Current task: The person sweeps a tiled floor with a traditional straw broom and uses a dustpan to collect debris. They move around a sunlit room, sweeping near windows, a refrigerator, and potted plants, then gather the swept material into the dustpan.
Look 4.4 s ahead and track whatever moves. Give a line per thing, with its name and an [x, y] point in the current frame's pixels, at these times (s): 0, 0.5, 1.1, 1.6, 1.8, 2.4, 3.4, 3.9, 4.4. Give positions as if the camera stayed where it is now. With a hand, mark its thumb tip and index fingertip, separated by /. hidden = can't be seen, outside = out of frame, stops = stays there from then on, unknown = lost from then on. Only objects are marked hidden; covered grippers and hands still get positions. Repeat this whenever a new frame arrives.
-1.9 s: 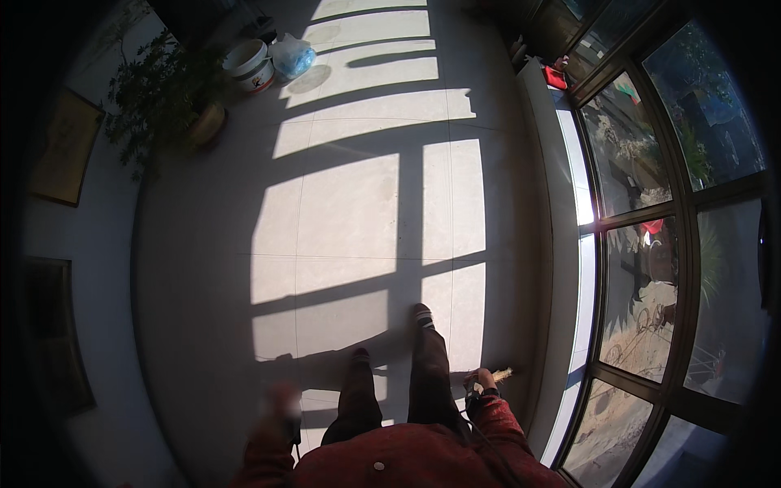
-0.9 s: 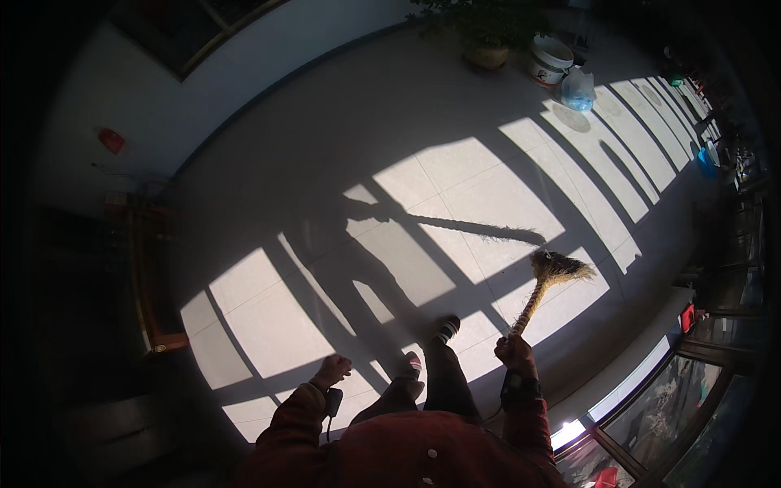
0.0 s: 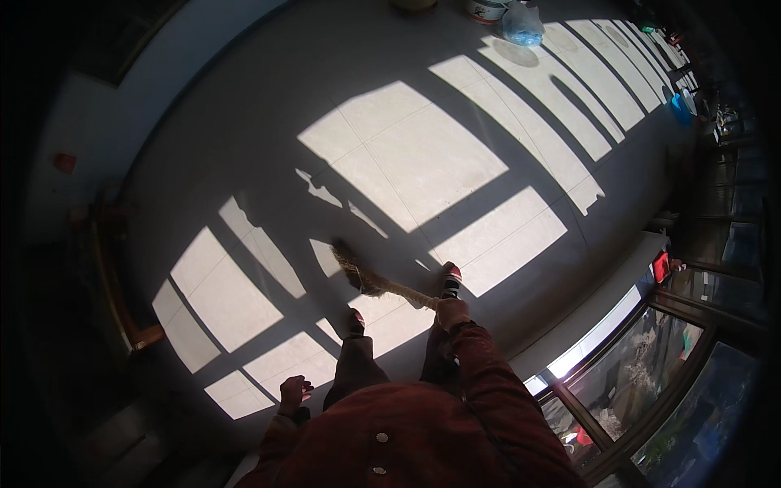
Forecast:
straw broom: [376, 283] [512, 184] [339, 223] [297, 207] [340, 144] [418, 134] [536, 149] [456, 229] [525, 182]
left hand: [301, 377]/[305, 378] [341, 362]/[343, 364] [334, 333]/[339, 334] [328, 345]/[334, 347] [323, 330]/[329, 333] [322, 314]/[327, 318] [394, 271]/[393, 275] [387, 276]/[386, 282] [407, 259]/[405, 264]
right hand: [439, 307]/[442, 309] [560, 233]/[562, 235] [419, 254]/[414, 246] [363, 204]/[368, 203] [409, 170]/[414, 171] [466, 202]/[466, 208] [574, 199]/[575, 202] [518, 268]/[517, 269] [586, 223]/[585, 226]

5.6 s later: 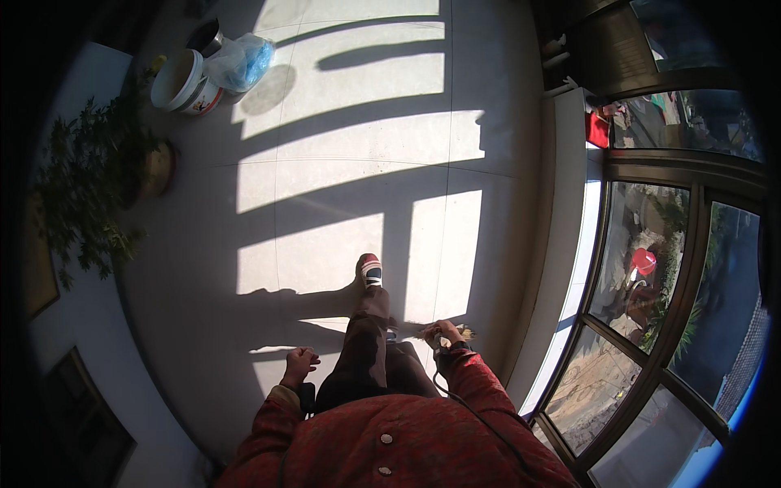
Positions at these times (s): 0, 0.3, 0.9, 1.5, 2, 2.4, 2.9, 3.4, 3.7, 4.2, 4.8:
straw broom: [461, 333] [421, 250] [491, 141] [448, 119] [405, 105] [396, 242] [397, 78] [387, 25] [333, 114] [311, 157] [258, 83]
left hand: [313, 351]/[314, 354] [303, 338]/[306, 338] [310, 323]/[312, 325] [411, 315]/[413, 316] [425, 308]/[430, 306] [432, 321]/[435, 320] [453, 222]/[456, 224] [454, 229]/[456, 232] [428, 227]/[432, 229] [406, 249]/[412, 249] [380, 220]/[386, 223]
right hand: [431, 322]/[436, 325] [366, 240]/[369, 243] [499, 218]/[503, 214] [425, 163]/[428, 163] [487, 155]/[490, 148] [460, 205]/[462, 205] [477, 47]/[473, 47] [481, 9]/[473, 9] [439, 77]/[434, 76] [377, 96]/[377, 97] [330, 48]/[330, 51]

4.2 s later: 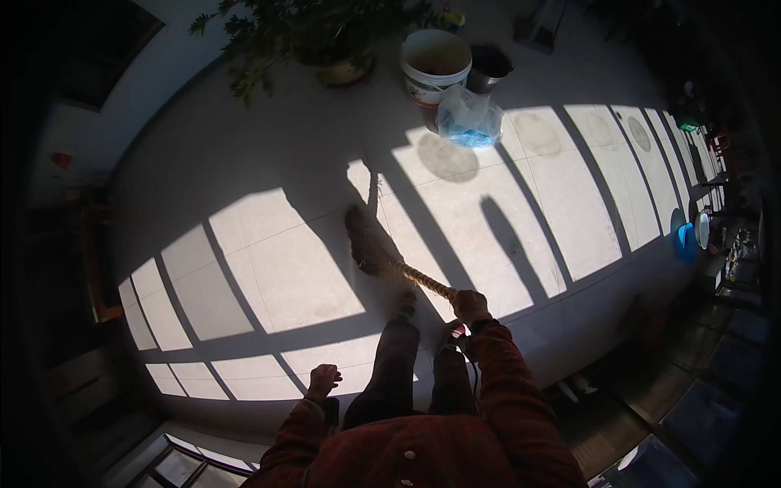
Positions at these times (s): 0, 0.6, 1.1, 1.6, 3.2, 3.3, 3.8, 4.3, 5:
straw broom: [382, 260] [434, 189] [507, 208] [523, 257] [537, 370] [538, 350] [595, 215] [619, 265] [631, 238]
clear plastic bag with blue contents: [469, 117] [469, 117] [476, 124] [491, 133] stops
left hand: [335, 365]/[338, 368] [347, 343]/[348, 345] [377, 340]/[376, 342] [364, 310]/[362, 314] [497, 241]/[490, 242] [500, 228]/[493, 230] [426, 184]/[422, 184] [475, 172]/[471, 174] [567, 192]/[560, 194]
right hand: [453, 300]/[454, 297] [483, 252]/[483, 247] [541, 272]/[540, 270] [533, 342]/[531, 342] [503, 367]/[499, 368] [503, 339]/[499, 340] [562, 188]/[566, 196] [585, 285]/[587, 289] [621, 281]/[617, 280]

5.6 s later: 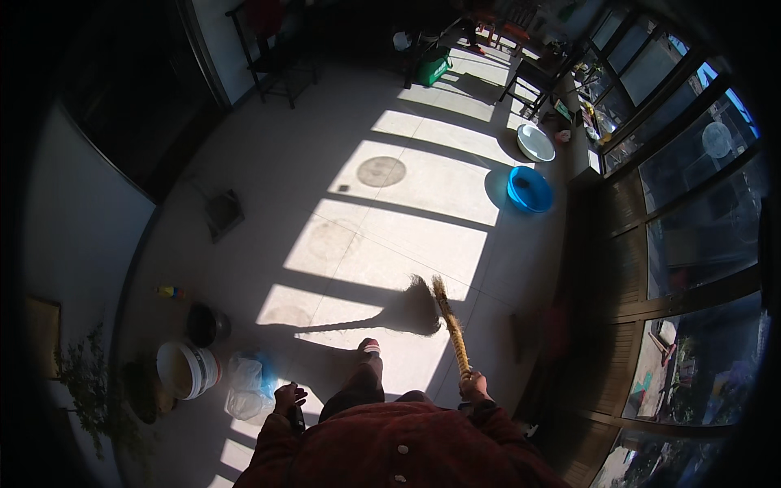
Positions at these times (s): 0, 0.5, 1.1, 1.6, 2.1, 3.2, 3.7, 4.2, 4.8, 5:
straw broom: [453, 326] [475, 251] [431, 146] [429, 106] [427, 96] [360, 91] [383, 135] [389, 138] [345, 252] [325, 223]
left hand: [292, 384]/[296, 387] [304, 307]/[307, 312] [351, 297]/[354, 304] [354, 183]/[356, 189] [431, 205]/[433, 214] [460, 181]/[465, 185] [454, 219]/[457, 223] [494, 253]/[497, 252] [508, 248]/[510, 245] [487, 256]/[488, 255]
right hand: [462, 380]/[461, 378] [484, 297]/[485, 297] [459, 177]/[458, 176] [460, 126]/[460, 123] [442, 114]/[442, 115] [391, 103]/[390, 103] [438, 123]/[430, 124] [423, 163]/[427, 161] [391, 235]/[385, 234] [370, 192]/[366, 195]

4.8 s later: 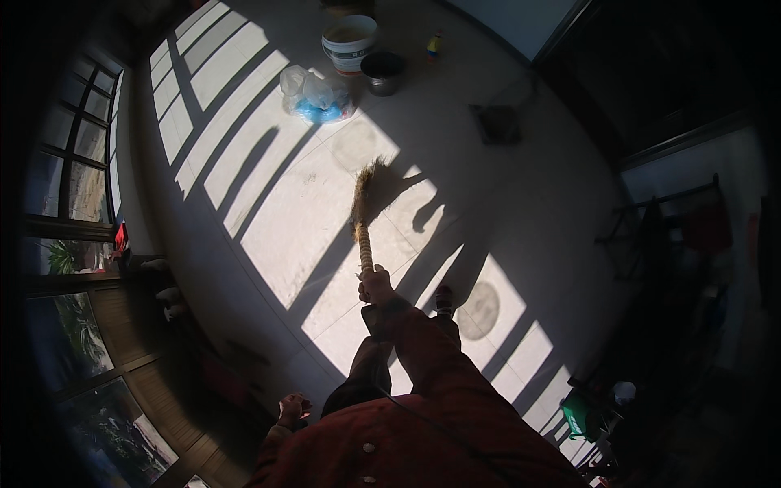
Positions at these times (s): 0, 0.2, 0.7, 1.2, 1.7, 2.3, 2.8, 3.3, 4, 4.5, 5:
straw broom: [362, 217] [400, 205] [545, 211] [547, 214] [544, 216] [572, 191] [553, 153] [431, 149] [288, 181] [274, 192] [300, 217]
long-handled metal dustpan: [498, 122] [498, 122] [498, 122] [498, 122] [494, 117] [475, 125] [373, 230] [358, 316] [371, 317] [376, 314] [378, 314]
left hand: [300, 392]/[303, 396] [301, 366]/[303, 369] [393, 225]/[390, 230] [513, 131]/[510, 122] [531, 110]/[527, 99] [478, 98]/[482, 116] [378, 227]/[390, 243] [346, 337]/[366, 342] [369, 350]/[388, 348] [382, 355]/[399, 350] [385, 353]/[401, 347]
right hand: [360, 276]/[366, 270] [416, 272]/[418, 268] [536, 261]/[537, 259] [544, 270]/[543, 271] [551, 272]/[550, 273] [591, 243]/[591, 243] [551, 178]/[551, 181] [445, 203]/[448, 204] [366, 192]/[367, 195] [323, 190]/[325, 190] [376, 196]/[372, 195]

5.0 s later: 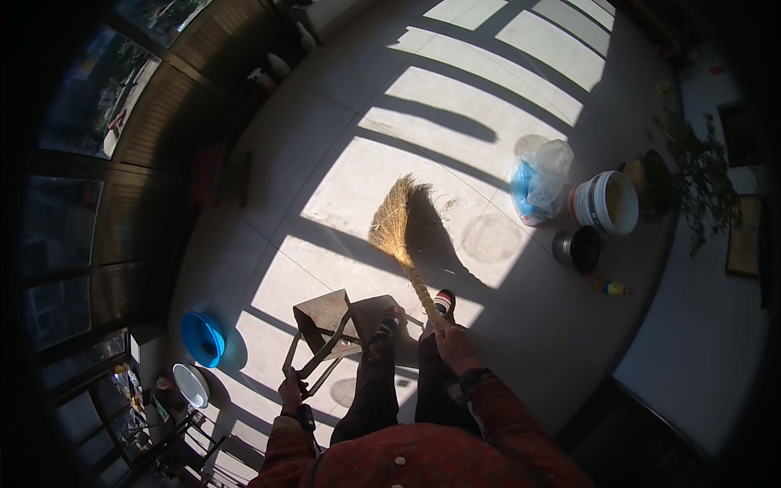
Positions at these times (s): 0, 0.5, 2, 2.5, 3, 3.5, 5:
straw broom: [398, 242] [425, 246] [510, 215] [447, 241] [466, 179] [476, 251] [445, 287]
long-handled metal dustpan: [326, 327] [327, 327] [370, 290] [347, 309] [352, 303] [378, 276] [412, 248]
left hand: [291, 368]/[302, 375] [293, 366]/[303, 373] [336, 332]/[335, 343] [325, 338]/[325, 350] [332, 333]/[329, 345] [360, 306]/[349, 314] [430, 266]/[410, 269]
right hand: [438, 330]/[440, 321] [487, 311]/[485, 301] [513, 299]/[520, 280] [456, 330]/[464, 310] [481, 247]/[487, 236] [517, 337]/[519, 318] [462, 385]/[472, 374]

